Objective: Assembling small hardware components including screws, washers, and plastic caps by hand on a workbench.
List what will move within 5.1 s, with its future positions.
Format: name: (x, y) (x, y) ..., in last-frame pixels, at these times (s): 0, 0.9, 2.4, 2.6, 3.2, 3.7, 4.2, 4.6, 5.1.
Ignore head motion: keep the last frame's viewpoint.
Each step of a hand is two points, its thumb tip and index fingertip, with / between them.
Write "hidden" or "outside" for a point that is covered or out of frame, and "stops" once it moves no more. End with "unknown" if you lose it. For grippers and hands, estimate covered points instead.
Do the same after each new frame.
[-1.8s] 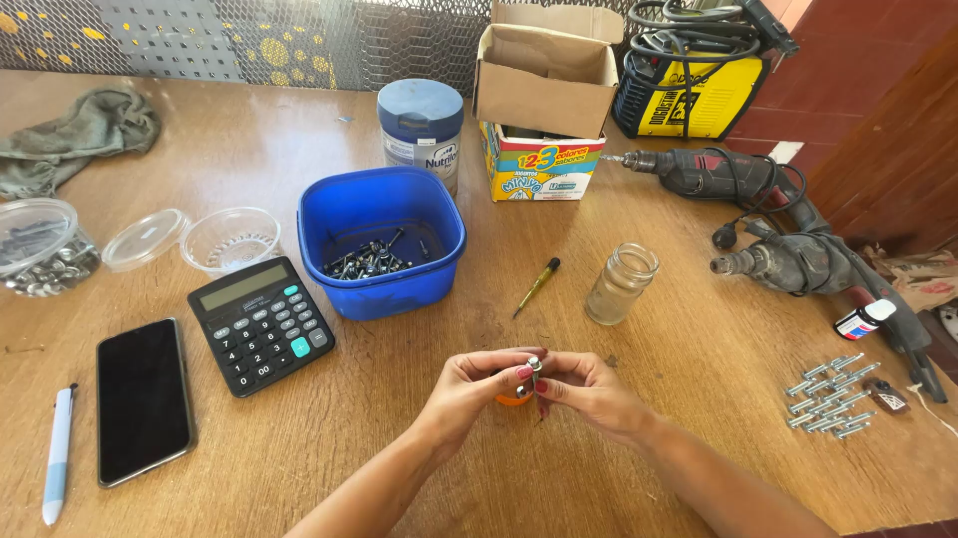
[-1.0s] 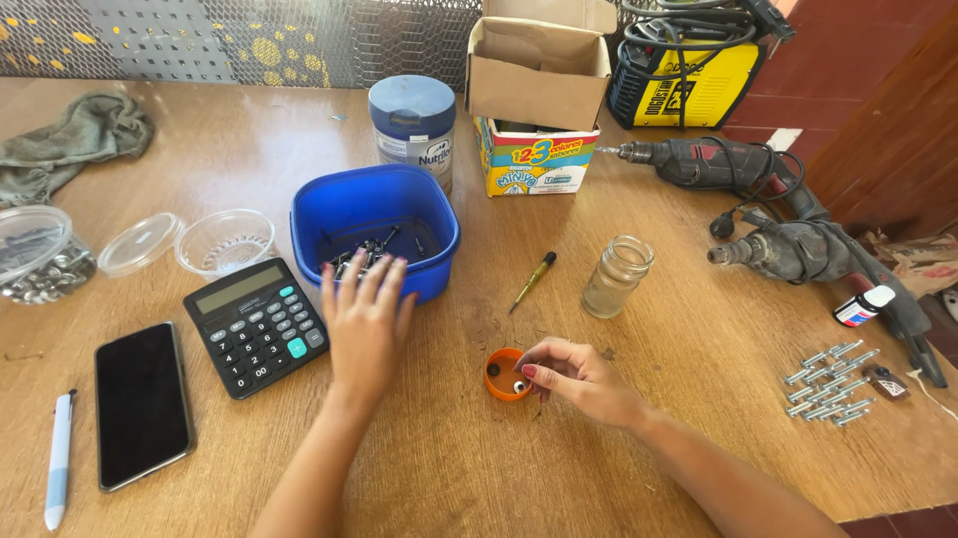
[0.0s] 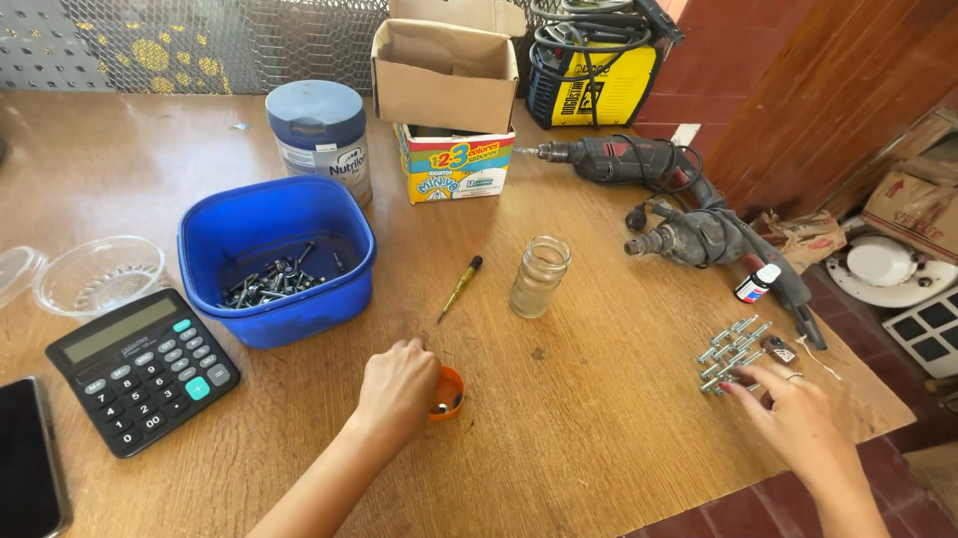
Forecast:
silver hex-head screw: hidden (663, 359) (456, 374) (455, 369) (459, 369) (455, 370) (460, 375) stops
left hand: (409, 388)/(420, 383) (434, 379)/(445, 359) (449, 399)/(452, 370) (440, 387)/(441, 364) (442, 388)/(443, 364) (443, 386)/(442, 364) (446, 391)/(447, 369) stops
right hand: (727, 390)/(733, 374) (681, 366)/(685, 366) (468, 381)/(455, 361) (468, 386)/(454, 359) (476, 377)/(468, 363) (468, 384)/(463, 364) (476, 367)/(469, 394) (469, 384)/(462, 367) (472, 375)/(474, 405)

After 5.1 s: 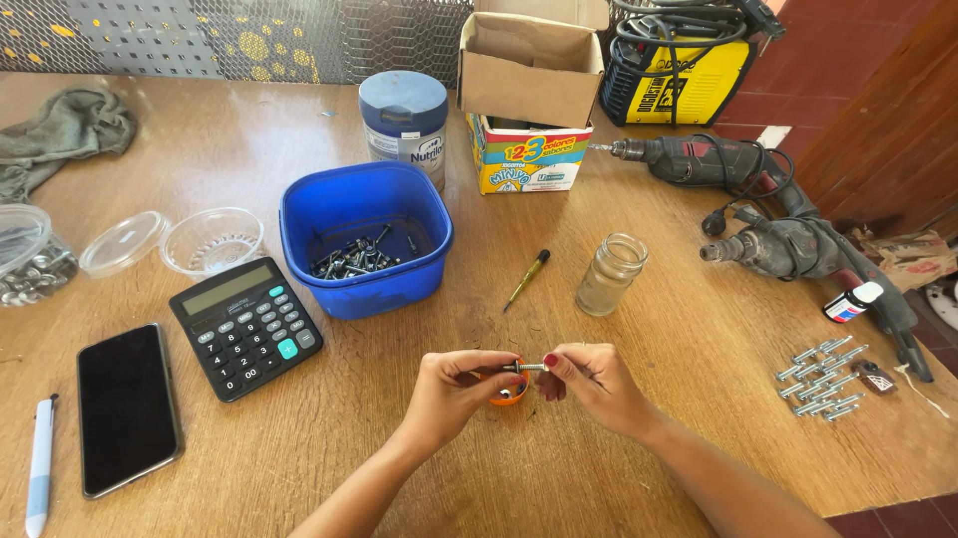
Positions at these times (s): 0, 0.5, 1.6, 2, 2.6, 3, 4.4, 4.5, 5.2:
right hand: (546, 363)/(544, 393) (539, 368)/(537, 355) (539, 372)/(533, 369) (534, 384)/(534, 356) (544, 367)/(545, 396) (538, 375)/(537, 360) stops

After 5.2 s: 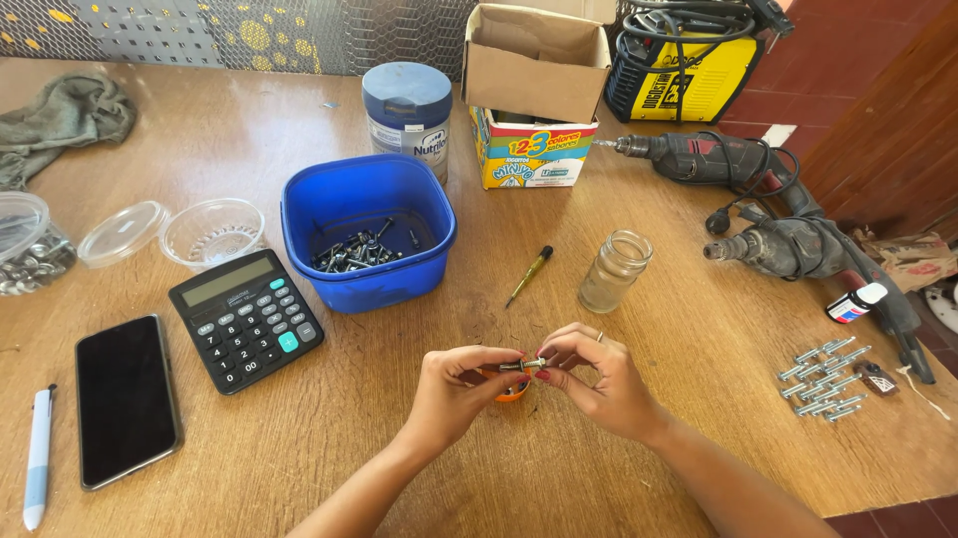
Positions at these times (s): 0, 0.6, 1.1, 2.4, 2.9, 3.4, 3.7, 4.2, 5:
right hand: (540, 372)/(540, 360) (541, 371)/(534, 365) (544, 366)/(543, 387) (543, 373)/(537, 370) (540, 375)/(538, 366) (542, 365)/(538, 385) (541, 374)/(537, 368) (537, 379)/(533, 366) (539, 385)/(535, 377)

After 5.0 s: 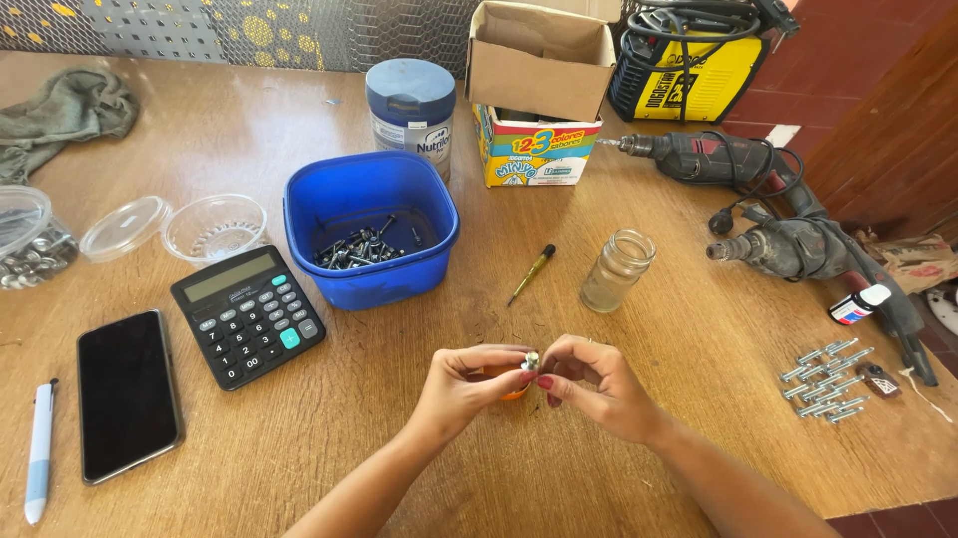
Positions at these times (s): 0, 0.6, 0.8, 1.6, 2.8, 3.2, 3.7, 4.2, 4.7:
silver hex-head screw: (530, 362) (535, 370) (539, 373) (541, 377) (542, 380) (538, 375) (543, 383) (432, 282) hidden
black and metal sealing washer: (531, 360) (536, 367) (539, 371) (541, 374) (542, 378) (538, 372) (543, 383) (435, 282) hidden
left hand: (528, 379)/(531, 362) (531, 382)/(539, 363) (535, 387)/(544, 369) (537, 389)/(546, 375) (538, 390)/(545, 375) (532, 384)/(539, 368) (539, 392)/(545, 376) (437, 295)/(430, 273) (466, 316)/(463, 296)
right hand: (542, 385)/(538, 376) (543, 387)/(530, 383) (542, 397)/(534, 382) (545, 405)/(527, 390) (548, 396)/(538, 390) (548, 386)/(525, 388) (538, 406)/(529, 387) (533, 389)/(524, 381) (538, 383)/(527, 374)

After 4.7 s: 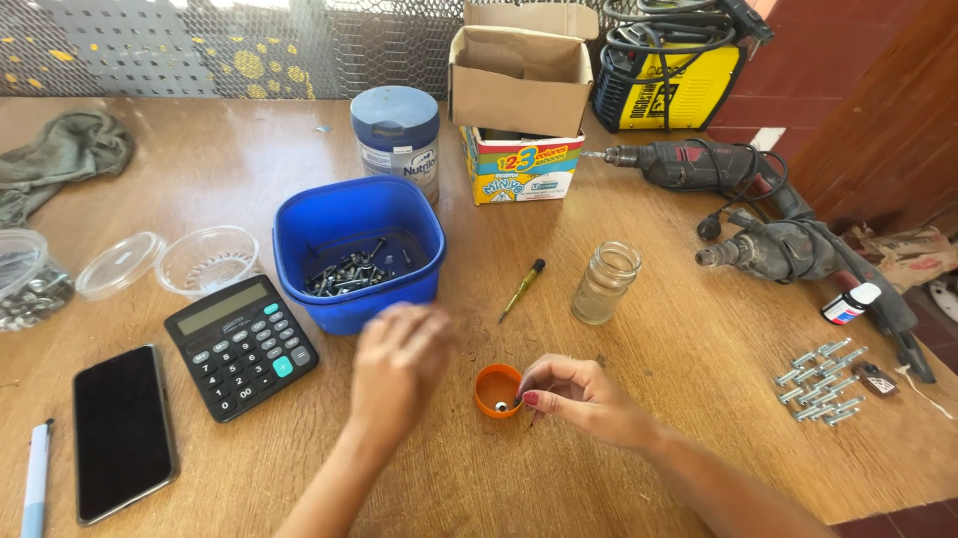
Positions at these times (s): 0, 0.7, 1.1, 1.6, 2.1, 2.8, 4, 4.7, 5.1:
silver hex-head screw: hidden hidden (809, 365) (734, 306) (556, 334) (542, 362) (527, 376) (528, 379) (531, 369)
black and metal sealing washer: (500, 407) hidden hidden hidden hidden hidden (513, 371) stops
left hand: (454, 340)/(450, 320) (498, 424)/(497, 427) (510, 417)/(504, 414) (511, 420)/(514, 394) (491, 416)/(493, 419) (516, 403)/(518, 399) (510, 384)/(512, 369) stops
right hand: (529, 403)/(518, 394) (774, 336)/(774, 327) (802, 373)/(804, 365) (748, 321)/(748, 304) (568, 339)/(567, 330) (551, 364)/(548, 355) (540, 387)/(530, 374) (546, 388)/(538, 365) (545, 385)/(536, 360)

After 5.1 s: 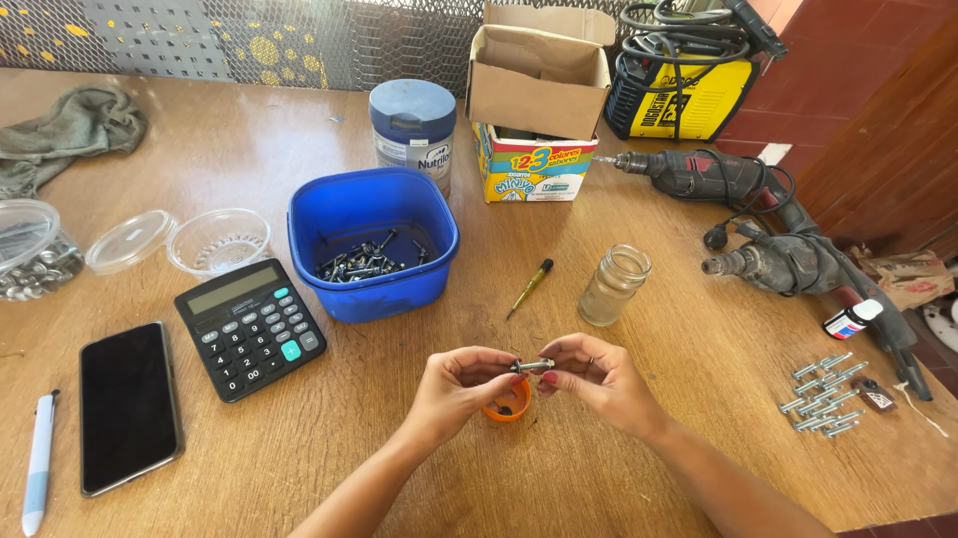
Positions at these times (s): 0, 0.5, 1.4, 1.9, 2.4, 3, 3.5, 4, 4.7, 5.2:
right hand: (550, 381)/(541, 356) (550, 373)/(543, 388) (543, 384)/(536, 362) (548, 371)/(543, 388) (546, 382)/(538, 372) (545, 386)/(542, 367) (548, 373)/(542, 395) (544, 384)/(540, 371) (541, 389)/(541, 371) (550, 378)/(538, 390)

